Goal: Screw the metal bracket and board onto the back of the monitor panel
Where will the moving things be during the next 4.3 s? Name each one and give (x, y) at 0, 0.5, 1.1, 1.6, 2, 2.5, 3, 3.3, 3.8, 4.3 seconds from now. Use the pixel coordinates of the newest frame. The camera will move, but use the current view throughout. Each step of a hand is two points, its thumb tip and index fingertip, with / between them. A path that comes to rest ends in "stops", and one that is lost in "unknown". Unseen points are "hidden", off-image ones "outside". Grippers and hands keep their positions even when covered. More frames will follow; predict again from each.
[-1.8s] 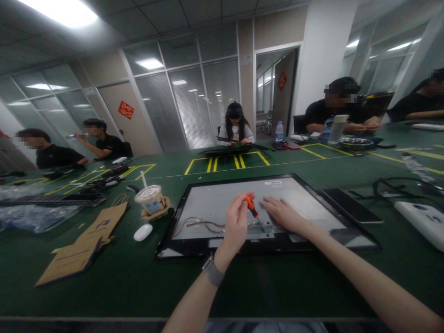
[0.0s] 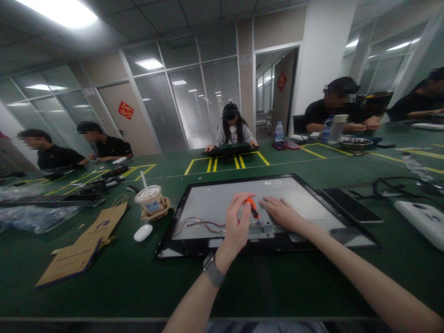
right hand: (269, 210)/(259, 203) (269, 210)/(259, 203) (270, 210)/(259, 203) (269, 210)/(259, 203) (269, 209)/(260, 203) (270, 210)/(260, 203) (270, 210)/(264, 201) (270, 209)/(269, 199) (269, 209)/(267, 201) (269, 210)/(263, 203)

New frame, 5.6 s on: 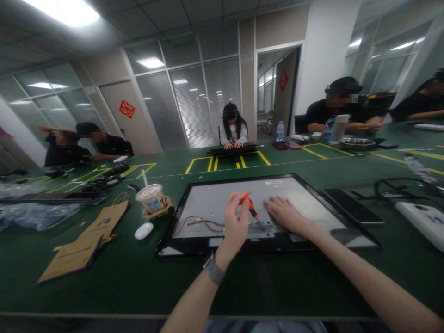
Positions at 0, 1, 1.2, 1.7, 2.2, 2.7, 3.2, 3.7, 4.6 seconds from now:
orange and black screwdriver: (251, 208) (255, 207) (256, 207) (234, 198) (237, 201) (239, 202) (240, 203) (241, 204) (236, 202)
left hand: (247, 200)/(252, 194) (253, 204)/(256, 191) (255, 206)/(259, 193) (240, 196)/(234, 187) (243, 198)/(238, 190) (245, 200)/(242, 191) (245, 200)/(242, 192) (246, 200)/(247, 198) (233, 194)/(238, 189)

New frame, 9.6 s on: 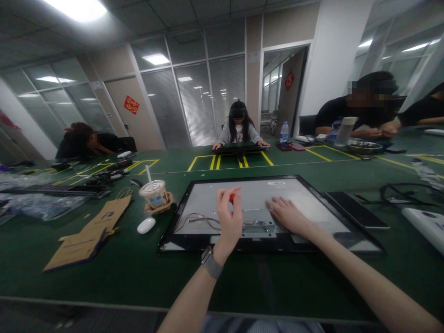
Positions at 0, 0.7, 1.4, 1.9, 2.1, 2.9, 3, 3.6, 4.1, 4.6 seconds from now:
left hand: (237, 194)/(241, 190) (234, 195)/(243, 195) (238, 196)/(245, 191) (247, 198)/(249, 193) (245, 198)/(249, 196) (240, 197)/(249, 194) (237, 196)/(247, 191) (239, 197)/(248, 192) (247, 198)/(246, 195) (237, 198)/(248, 194)

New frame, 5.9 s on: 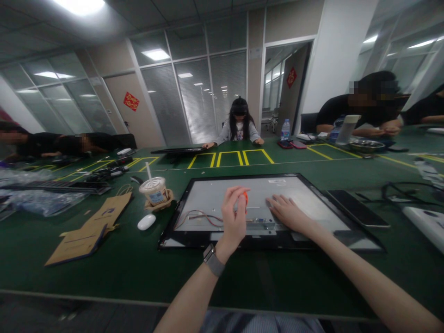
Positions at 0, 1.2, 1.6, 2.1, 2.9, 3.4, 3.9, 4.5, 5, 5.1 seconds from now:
left hand: (242, 195)/(250, 191) (240, 195)/(249, 191) (247, 196)/(250, 193) (239, 195)/(249, 191) (243, 196)/(247, 190) (240, 192)/(244, 188) (234, 193)/(241, 188) (238, 192)/(244, 190) stops

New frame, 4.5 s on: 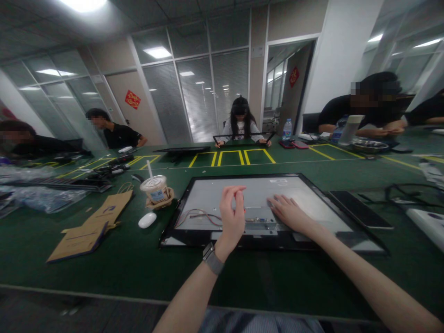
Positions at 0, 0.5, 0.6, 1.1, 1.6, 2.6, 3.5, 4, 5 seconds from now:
left hand: (239, 192)/(246, 189) (243, 192)/(247, 191) (242, 192)/(246, 190) (240, 191)/(245, 189) (240, 191)/(245, 188) (247, 194)/(248, 191) (237, 193)/(243, 187) (240, 192)/(247, 190) (251, 196)/(251, 194)

